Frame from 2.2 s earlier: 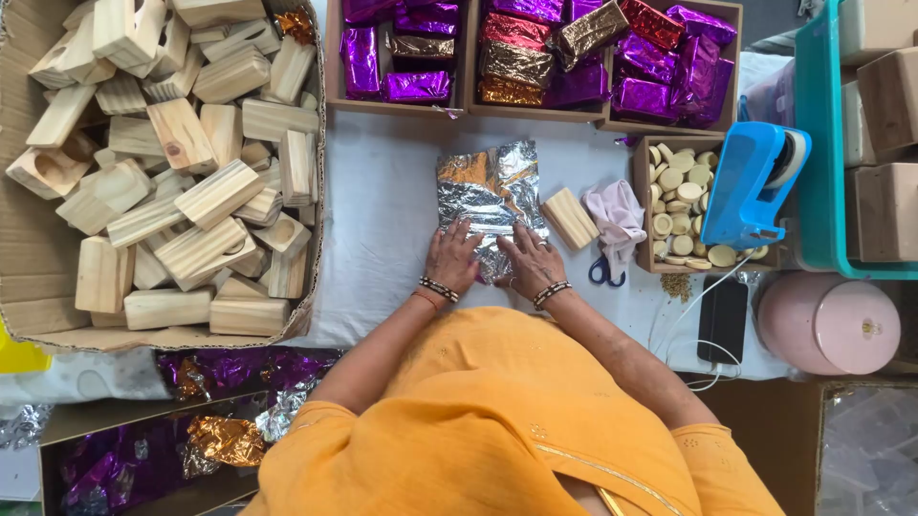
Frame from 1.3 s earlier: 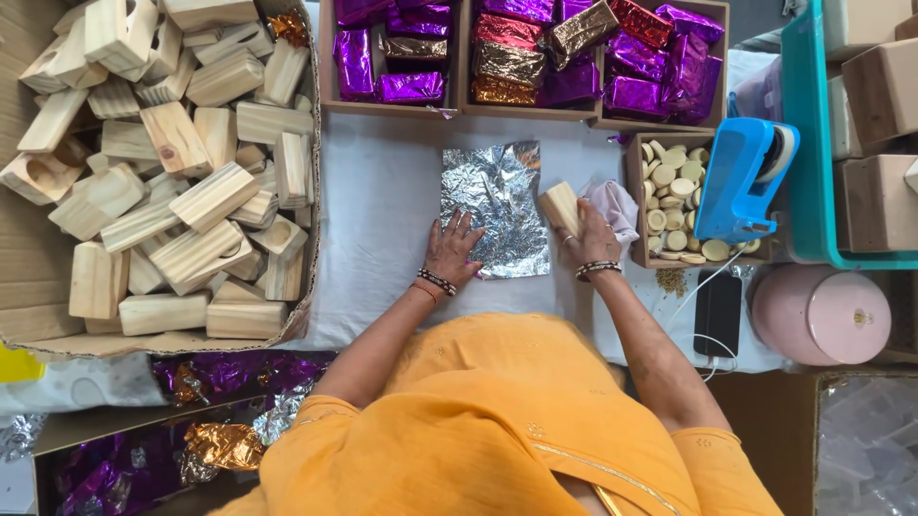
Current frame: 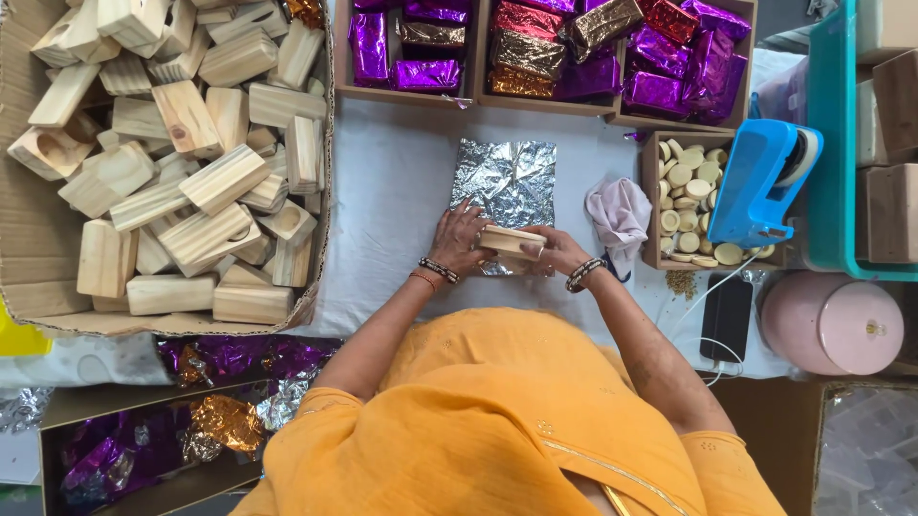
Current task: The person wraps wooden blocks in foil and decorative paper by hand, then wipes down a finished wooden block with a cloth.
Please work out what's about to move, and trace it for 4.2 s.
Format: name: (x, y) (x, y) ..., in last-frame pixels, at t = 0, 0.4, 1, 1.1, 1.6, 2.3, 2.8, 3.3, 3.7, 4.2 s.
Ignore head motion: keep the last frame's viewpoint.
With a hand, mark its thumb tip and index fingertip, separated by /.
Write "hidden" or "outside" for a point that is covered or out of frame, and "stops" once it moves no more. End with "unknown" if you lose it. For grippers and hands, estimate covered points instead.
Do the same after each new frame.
pale wooden block: (512, 242) (508, 235) (513, 223) (514, 217) (505, 224) (510, 221) (509, 221) (511, 214) (508, 209) hidden
left hand: (492, 256)/(491, 223) (489, 246)/(486, 218) (480, 253)/(474, 202) (478, 255)/(477, 204) (476, 254)/(476, 199) (496, 258)/(494, 222) (480, 251)/(480, 247) (485, 211)/(483, 207) (486, 203)/(484, 200) (507, 213)/(515, 204)
right hand: (522, 244)/(517, 234) (522, 250)/(524, 217) (528, 234)/(534, 209) (529, 224)/(533, 204) (523, 218)/(522, 212) (538, 240)/(545, 221) (526, 278)/(526, 256) (540, 231)/(544, 222) (535, 220)/(534, 206) (525, 220)/(527, 201)

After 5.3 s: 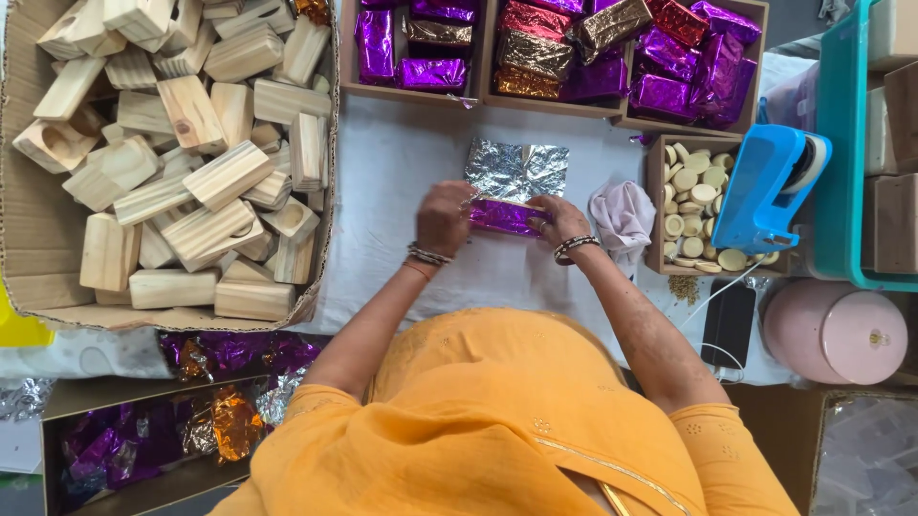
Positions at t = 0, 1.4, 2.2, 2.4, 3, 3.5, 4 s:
purple and silver foil sheet: (512, 189) (509, 197) (504, 206) (507, 206) (509, 203) (512, 188) (510, 187)
pale wooden block: hidden (507, 219) (507, 212) (509, 210) (511, 211) (524, 209) hidden
left hand: (467, 199)/(474, 189) (508, 248)/(504, 244) (502, 265)/(499, 268) (504, 266)/(501, 266) (504, 253)/(502, 254) (519, 204)/(512, 205) (513, 230)/(518, 217)
right hand: (530, 223)/(530, 203) (521, 227)/(523, 207) (521, 236)/(515, 197) (521, 233)/(518, 195) (520, 232)/(525, 194) (537, 228)/(537, 201) (540, 204)/(547, 197)

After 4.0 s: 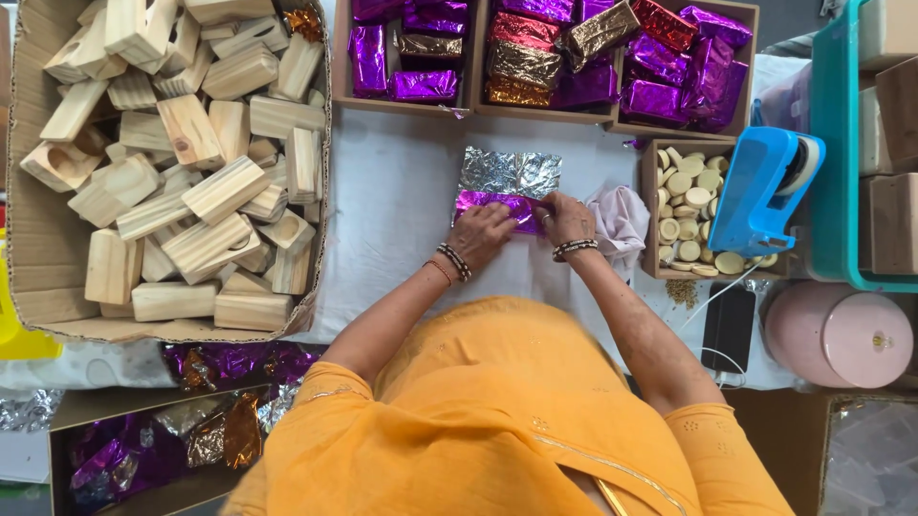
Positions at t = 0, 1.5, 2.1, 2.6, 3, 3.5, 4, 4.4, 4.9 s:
purple and silver foil sheet: (506, 192) (506, 195) (508, 199) (512, 205) (510, 207) (515, 217) (519, 221) (499, 217) (502, 218)
left hand: (510, 235)/(514, 222) (497, 231)/(505, 207) (498, 196)/(507, 183) (498, 176)/(506, 163) (509, 188)/(507, 149) (517, 190)/(520, 193) (510, 215)/(513, 216) (501, 228)/(508, 224) (498, 237)/(505, 228)
right hand: (537, 209)/(543, 201) (576, 222)/(580, 211) (518, 245)/(508, 219) (518, 245)/(508, 222) (514, 243)/(509, 222) (514, 239)/(507, 216) (515, 242)/(509, 227) (516, 241)/(519, 229) (520, 241)/(518, 224)

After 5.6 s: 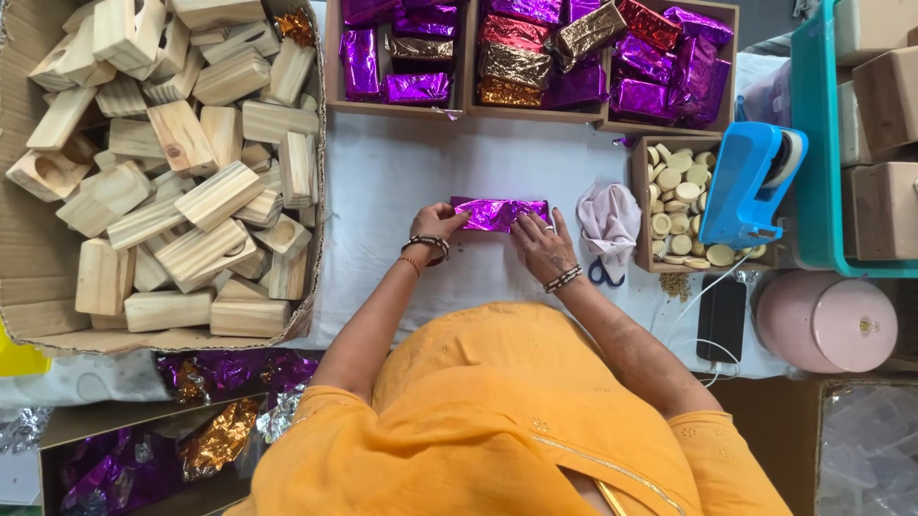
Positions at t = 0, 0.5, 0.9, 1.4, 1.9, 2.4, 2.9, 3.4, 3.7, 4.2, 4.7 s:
purple and silver foil sheet: (498, 215) (500, 214) (504, 216) (506, 217) (506, 217) (504, 215) (506, 216) (504, 230) (502, 232) (516, 230) (516, 232)
left hand: (465, 210)/(454, 211) (446, 188)/(450, 180) (494, 223)/(506, 211) (495, 223)/(506, 212) (495, 224)/(507, 214) (484, 235)/(489, 226) (491, 224)/(509, 199) (497, 241)/(506, 221) (497, 250)/(506, 222) (497, 241)/(507, 219) (492, 242)/(501, 221)
right hand: (523, 239)/(514, 221) (523, 240)/(515, 220) (543, 235)/(538, 207) (553, 213)/(547, 207) (538, 234)/(536, 206) (527, 251)/(518, 219) (528, 250)/(519, 219) (526, 246)/(523, 222) (528, 249)/(521, 223) (564, 233)/(568, 211) (788, 225)/(794, 225)

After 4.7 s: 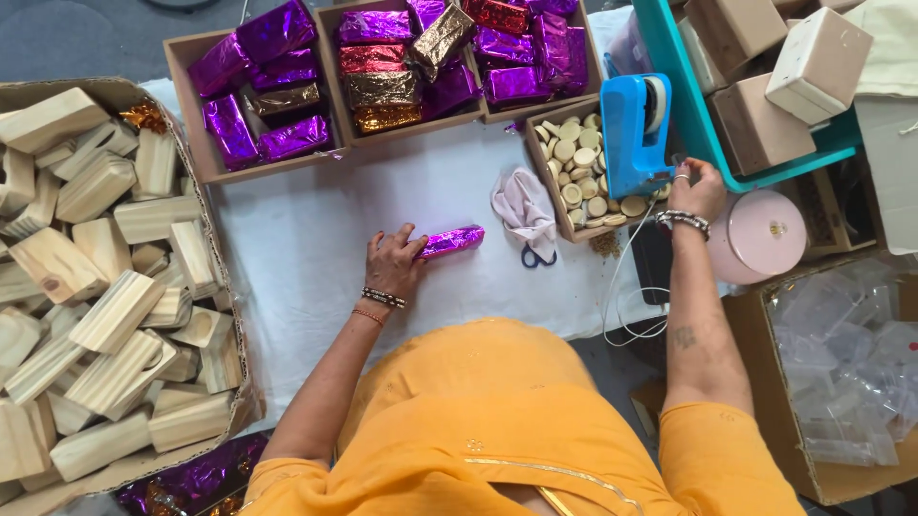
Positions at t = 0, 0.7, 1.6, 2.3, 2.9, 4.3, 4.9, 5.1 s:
strip of clear tape: hidden hidden (658, 182) (667, 189) (461, 225) hidden hidden hidden
left hand: (422, 260)/(425, 238) (421, 260)/(425, 241) (419, 258)/(423, 238) (424, 256)/(428, 236) (427, 252)/(430, 236) (420, 243)/(426, 235) (428, 257)/(425, 218) (427, 257)/(425, 216)
right hand: (684, 163)/(690, 161) (671, 156)/(670, 165) (661, 182)/(667, 176) (663, 190)/(678, 185) (462, 229)/(467, 217) (438, 229)/(458, 224) (517, 236)/(518, 243) (516, 249)/(518, 255)

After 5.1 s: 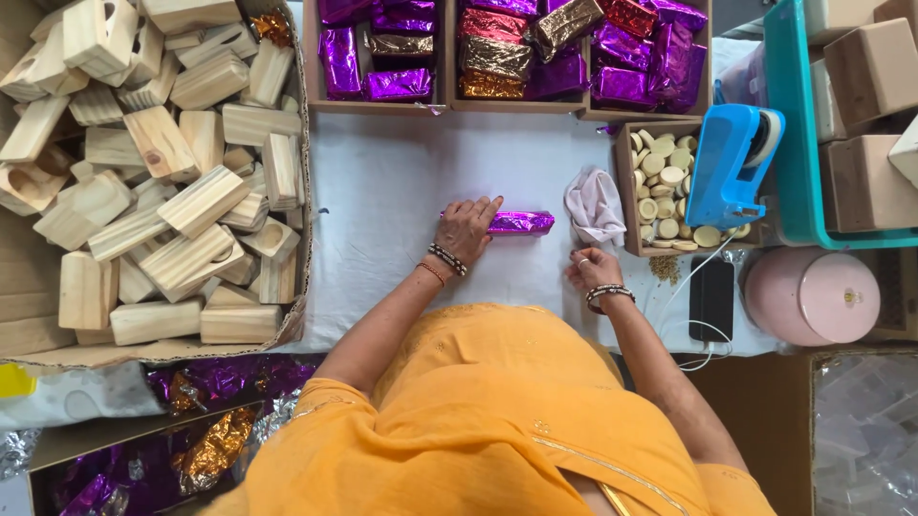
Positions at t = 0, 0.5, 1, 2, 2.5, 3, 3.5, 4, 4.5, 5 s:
purple and silver foil sheet: (506, 222) (515, 220) (522, 217) (530, 225) (532, 230) (537, 233) (539, 229) stops
left hand: (488, 237)/(499, 196) (498, 234)/(488, 195) (507, 231)/(500, 202) (526, 230)/(529, 221) (530, 223)/(530, 213) (533, 224)/(534, 225) (535, 239)/(535, 229) (535, 238)/(540, 227) (526, 235)/(536, 226) (522, 235)/(535, 226)
right hand: (573, 252)/(572, 258) (540, 248)/(539, 240) (527, 227)/(530, 210) (534, 243)/(546, 210) (547, 232)/(550, 220) (546, 241)/(550, 226) (544, 240)/(550, 225) (547, 238)/(549, 233) (731, 227)/(734, 229) (748, 199)/(759, 201)

